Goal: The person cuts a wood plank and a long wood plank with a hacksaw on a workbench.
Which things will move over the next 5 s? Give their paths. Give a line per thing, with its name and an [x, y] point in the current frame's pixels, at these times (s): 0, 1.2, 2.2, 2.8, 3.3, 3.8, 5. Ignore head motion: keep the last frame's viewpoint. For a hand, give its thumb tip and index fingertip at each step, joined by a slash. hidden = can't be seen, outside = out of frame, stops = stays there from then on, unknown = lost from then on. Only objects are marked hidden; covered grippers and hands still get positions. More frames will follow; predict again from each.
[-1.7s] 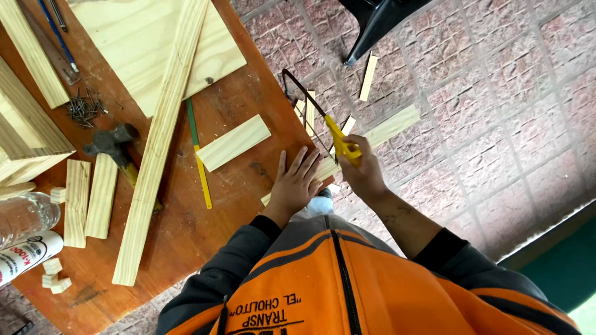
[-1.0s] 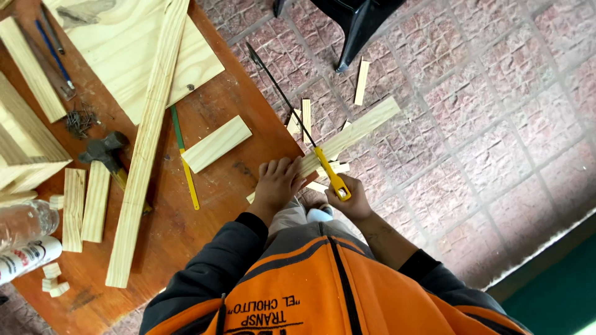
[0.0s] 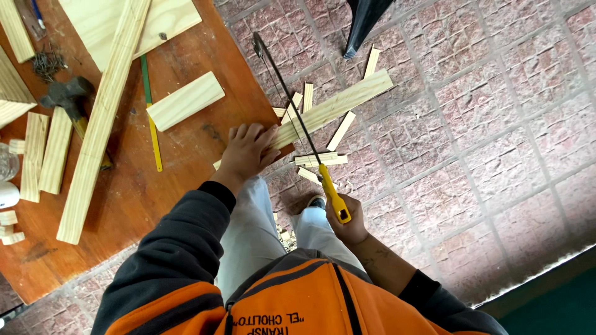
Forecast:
hacksaw with yellow handle: [304, 130] [308, 123] [289, 99] [313, 130] [314, 103] [289, 111] [273, 64]
pale wood plank: [304, 123] [303, 120] [300, 119] [300, 119] [312, 138] [307, 119] [306, 124]
left hand: [279, 152]/[277, 129] [275, 149]/[274, 126] [274, 147]/[273, 125] [274, 145]/[275, 125] [281, 160]/[282, 141] [277, 148]/[277, 126] [279, 150]/[279, 129]
right hand: [327, 202]/[328, 213] [332, 195]/[335, 205] [320, 175]/[323, 183] [337, 199]/[337, 210] [325, 182]/[326, 191] [315, 182]/[319, 182] [285, 107]/[290, 90]

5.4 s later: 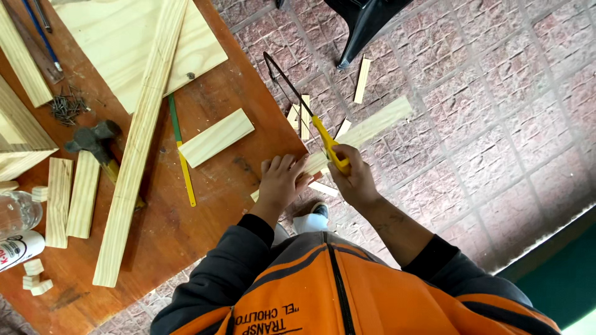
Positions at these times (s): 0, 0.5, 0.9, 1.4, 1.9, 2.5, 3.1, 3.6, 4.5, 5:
hacksaw with yellow handle: [308, 111] [348, 157] [348, 170] [325, 131] [310, 106] [336, 160] [339, 151] [316, 109] [313, 107] [319, 103]
left hand: [307, 178]/[307, 158] [309, 174]/[306, 155] [309, 177]/[306, 156] [307, 172]/[304, 153] [307, 177]/[307, 156] [306, 174]/[307, 152] [310, 176]/[311, 157] [312, 177]/[311, 156] [311, 172]/[310, 152] [299, 165]/[299, 155]
right hand: [332, 165]/[335, 148] [387, 220]/[388, 197] [382, 231]/[379, 203] [362, 186]/[355, 161] [335, 170]/[338, 145] [367, 227]/[366, 200] [371, 211]/[369, 185] [339, 166]/[339, 144] [314, 104]/[323, 93] [327, 114]/[326, 95]

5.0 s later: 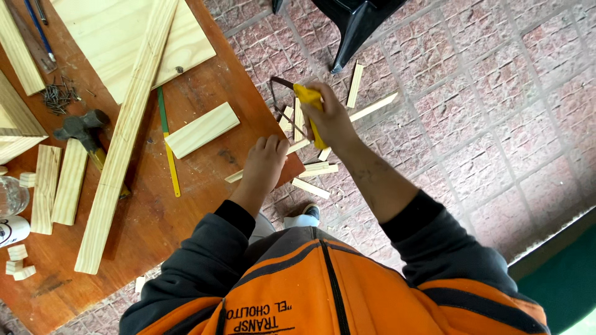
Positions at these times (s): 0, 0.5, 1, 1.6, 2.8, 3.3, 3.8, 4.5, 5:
hacksaw with yellow handle: [298, 95] [317, 118] [330, 126] [356, 104] [312, 141] [312, 153] [304, 141] [310, 154] [308, 146]
pale wood plank: [312, 139] [322, 160] [319, 166] [311, 154] [311, 146] [317, 148] [316, 144] stops
left hand: [284, 158]/[283, 148] [299, 180]/[293, 161] [298, 182]/[292, 165] [295, 177]/[286, 159] [292, 171]/[288, 155] [297, 168]/[297, 146] [301, 167]/[297, 143] stops
right hand: [305, 105]/[305, 88] [336, 178]/[340, 151] [344, 182]/[351, 165] [365, 169]/[378, 145] [348, 207]/[351, 190] [338, 229]/[341, 221] [339, 215]/[334, 216] [347, 229]/[342, 229] [338, 211]/[335, 211]

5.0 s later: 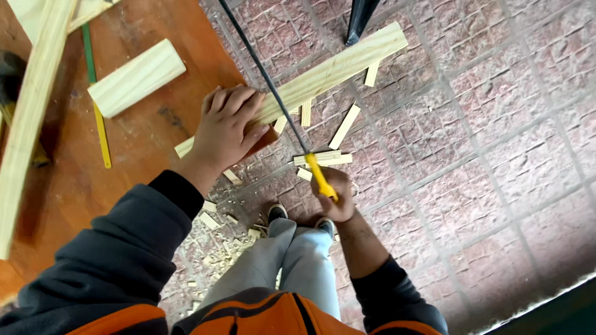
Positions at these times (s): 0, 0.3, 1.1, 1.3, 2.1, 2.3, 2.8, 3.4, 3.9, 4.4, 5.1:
hacksaw with yellow handle: [278, 100] [295, 134] [303, 109] [302, 102] [309, 84] [300, 130] [296, 112] [270, 97] [284, 100] [285, 86] [268, 65]
pale wood plank: [292, 94] [292, 101] [289, 106] [285, 95] [287, 106] [289, 110] [284, 108] [274, 104] stops
left hand: [267, 127]/[263, 94] [265, 129]/[262, 100] [268, 135]/[261, 107] [263, 127]/[256, 100] [267, 129]/[262, 104] [269, 137]/[264, 102] [259, 117]/[252, 117] [255, 134]/[246, 103] stops
right hand: [318, 195]/[317, 196] [332, 237]/[329, 238] [323, 224]/[315, 220] [318, 217]/[312, 214] [309, 206]/[304, 202] [314, 236]/[314, 236] [333, 218]/[330, 229] [303, 192]/[309, 215] [310, 208]/[316, 220] [311, 198]/[317, 213] [298, 181]/[303, 198]

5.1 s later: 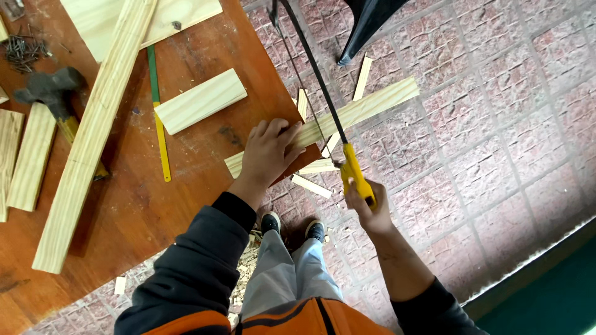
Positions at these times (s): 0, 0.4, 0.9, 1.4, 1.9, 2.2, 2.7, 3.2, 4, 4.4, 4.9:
hacksaw with yellow handle: [327, 97] [327, 98] [327, 91] [324, 94] [321, 73] [328, 97] [330, 82] [319, 84] [320, 73] [318, 75] [337, 95]
pale wood plank: [323, 128] [321, 128] [322, 129] [315, 113] [318, 122] stops
right hand: [351, 191]/[351, 205] [352, 192]/[352, 204] [353, 184]/[354, 197] [353, 182]/[354, 194] [347, 161]/[349, 173] [355, 187]/[355, 197] [355, 171]/[354, 183] [357, 179]/[358, 189] [341, 158]/[340, 173] [346, 169]/[345, 184] [358, 182]/[359, 197]

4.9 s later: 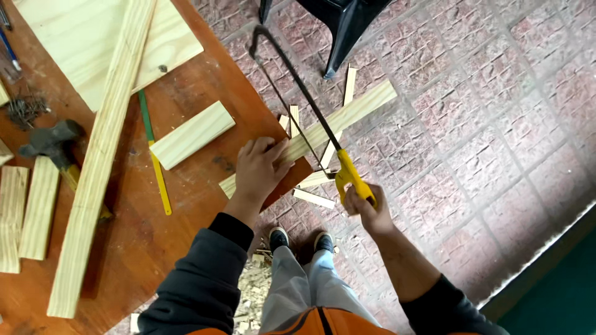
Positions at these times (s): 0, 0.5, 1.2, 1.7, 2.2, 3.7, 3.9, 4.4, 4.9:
hacksaw with yellow handle: [319, 114] [292, 96] [294, 96] [332, 135] [300, 89] [302, 108] [336, 128] [328, 141] [323, 148]
left hand: [290, 164]/[286, 143] [288, 163]/[283, 143] [290, 162]/[285, 141] [292, 161]/[288, 141] [292, 160]/[286, 141] [291, 160]/[286, 139] [296, 161]/[291, 144] [282, 162]/[277, 153] [296, 167]/[287, 146]
right hand: [350, 193]/[354, 208] [323, 174]/[326, 183] [327, 178]/[332, 189] [361, 209]/[364, 224] [331, 167]/[333, 181] [342, 170]/[345, 147] [358, 210]/[363, 191] [356, 219]/[359, 218] [364, 219]/[369, 229]

